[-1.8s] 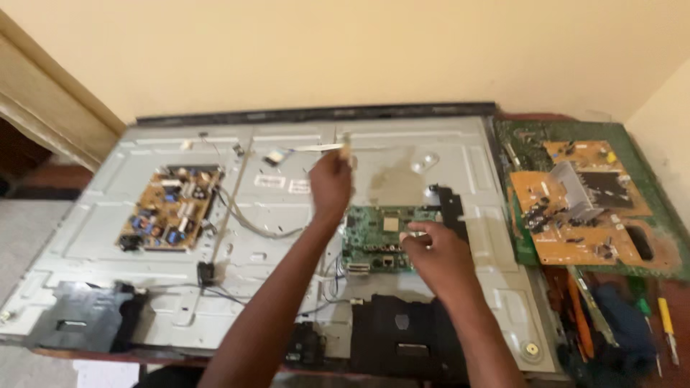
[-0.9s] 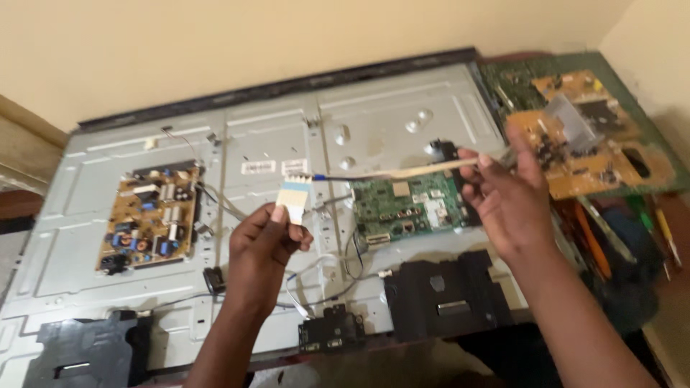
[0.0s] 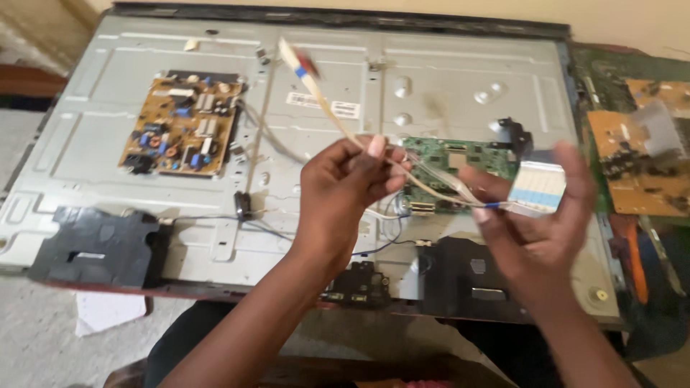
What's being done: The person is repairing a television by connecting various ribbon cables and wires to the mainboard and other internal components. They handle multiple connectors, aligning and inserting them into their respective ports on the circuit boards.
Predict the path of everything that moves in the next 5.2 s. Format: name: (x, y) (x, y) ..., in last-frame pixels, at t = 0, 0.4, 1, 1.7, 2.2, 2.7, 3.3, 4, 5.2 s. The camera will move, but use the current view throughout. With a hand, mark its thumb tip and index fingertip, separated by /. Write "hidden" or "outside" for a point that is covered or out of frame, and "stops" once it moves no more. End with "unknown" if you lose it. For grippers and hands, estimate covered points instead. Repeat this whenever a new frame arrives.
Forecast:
white flat ribbon cable with blue ends and red label: (383, 160) (406, 174) (416, 181) (417, 184) (415, 196) (501, 155) (472, 171) (428, 173) (377, 235)
left hand: (374, 141)/(387, 149) (409, 176)/(423, 174) (409, 179)/(413, 151) (418, 192)/(409, 175) (411, 184)/(407, 177) (345, 123)/(360, 148) (396, 170)/(397, 169) (419, 174)/(415, 153) (392, 150)/(397, 132)
right hand: (486, 203)/(571, 133) (442, 225)/(424, 200) (418, 224)/(410, 198) (420, 220)/(413, 216) (422, 225)/(417, 223) (506, 168)/(505, 170) (472, 207)/(457, 182) (430, 204)/(421, 197) (392, 276)/(383, 279)

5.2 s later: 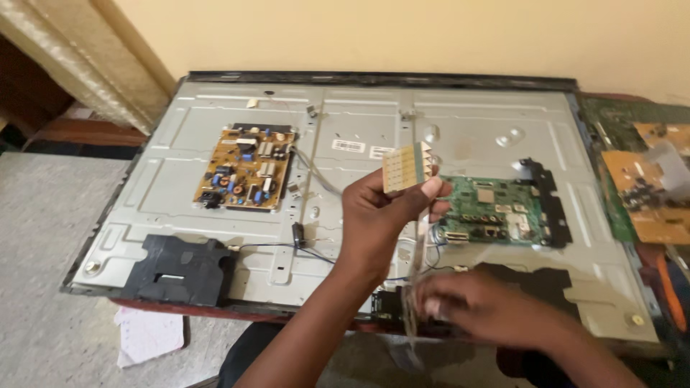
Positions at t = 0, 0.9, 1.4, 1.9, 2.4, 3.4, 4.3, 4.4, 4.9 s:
white flat ribbon cable with blue ends and red label: (417, 259) (458, 333) (448, 295) (439, 321) (464, 272) (544, 247) (480, 171) (470, 181) (464, 176)
left hand: (430, 186)/(433, 173) (452, 210)/(459, 220) (449, 214)/(461, 229) (449, 216)/(445, 224) (475, 227)/(459, 212) (490, 285)/(492, 306) (372, 174)/(367, 162) (363, 174)/(359, 159) (351, 172)/(351, 172)
right hand: (431, 298)/(422, 303) (494, 207)/(494, 181) (501, 206)/(499, 187) (490, 214)/(492, 195) (513, 198)/(513, 193) (680, 176)/(683, 180) (590, 192)/(580, 182) (574, 197)/(570, 183) (568, 198)/(564, 183)

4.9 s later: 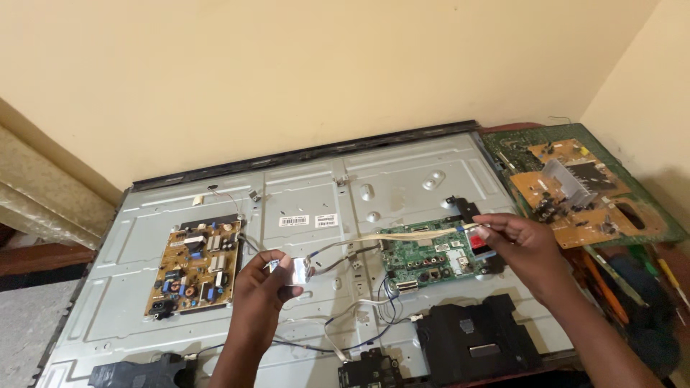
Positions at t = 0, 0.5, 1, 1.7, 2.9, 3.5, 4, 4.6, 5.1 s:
white flat ribbon cable with blue ends and red label: (390, 237) (390, 247) (385, 217) (352, 265) (351, 229) stops
left hand: (287, 261)/(289, 259) (285, 261)/(287, 258) (289, 264)/(295, 254) (377, 258)/(381, 253) (421, 210)/(412, 207) stops
right hand: (483, 234)/(477, 221) (492, 231)/(484, 224) (484, 241)/(476, 215) (438, 246)/(432, 240) (523, 211)/(512, 205) (522, 211)/(510, 206) unknown

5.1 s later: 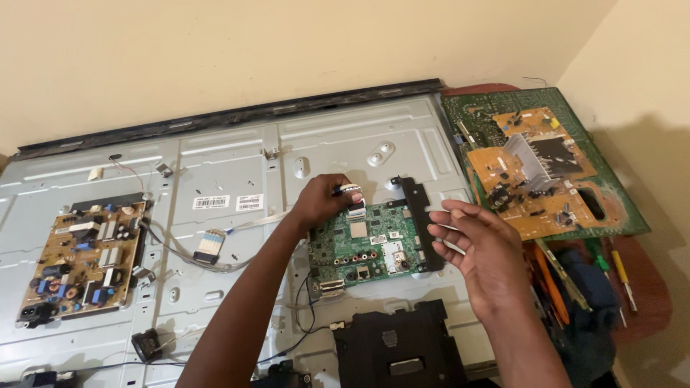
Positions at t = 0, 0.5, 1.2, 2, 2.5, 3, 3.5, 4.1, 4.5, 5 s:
right hand: (457, 215)/(448, 206) (457, 215)/(446, 208) (456, 216)/(445, 208) (455, 216)/(446, 208) (456, 217)/(445, 209) (454, 215)/(445, 209) (454, 217)/(445, 210) (454, 218)/(445, 211) (454, 222)/(446, 213) (444, 224)/(437, 215)

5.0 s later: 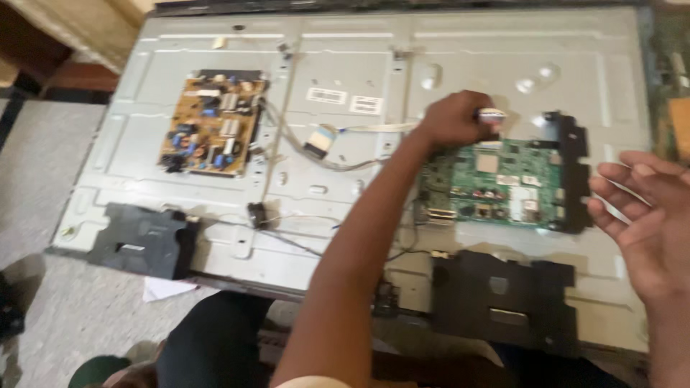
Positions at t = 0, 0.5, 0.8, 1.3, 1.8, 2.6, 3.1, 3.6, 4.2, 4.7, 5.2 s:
right hand: (639, 173)/(627, 160) (592, 176)/(579, 166) (593, 180)/(577, 169) (588, 182)/(576, 171) (575, 183)/(562, 172) (578, 183)/(564, 174) (576, 183)/(561, 174) (574, 184)/(559, 173) (574, 185)/(558, 174) stops

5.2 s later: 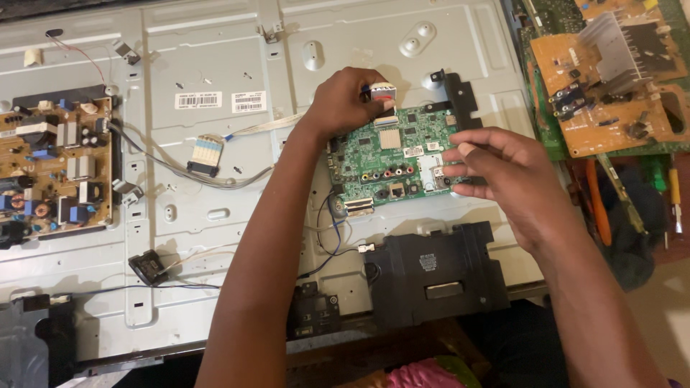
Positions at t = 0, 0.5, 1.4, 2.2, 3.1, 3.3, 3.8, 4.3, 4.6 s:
white flat ribbon cable with blue ends and red label: (291, 120) (294, 120) (302, 117) (321, 115) (297, 165) (320, 164) (334, 160) (303, 144) (296, 135)
small black button module: (148, 267) (148, 267) (148, 267) (155, 208) (198, 253) (221, 254) (244, 247) (196, 212) (203, 221)
left hand: (390, 106)/(387, 90) (391, 111)/(385, 101) (394, 117)/(373, 29) (181, 194)/(178, 188) (273, 257)/(217, 212) (272, 263)/(241, 214) (261, 265)/(261, 217) (208, 197)/(257, 199) (202, 197)/(270, 193)
right hand: (467, 150)/(455, 138) (455, 154)/(446, 144) (439, 159)/(428, 147) (232, 151)/(218, 104) (291, 233)/(279, 207) (285, 218)/(281, 211) (303, 222)/(304, 232) (312, 178)/(304, 167) (301, 205)/(294, 177)

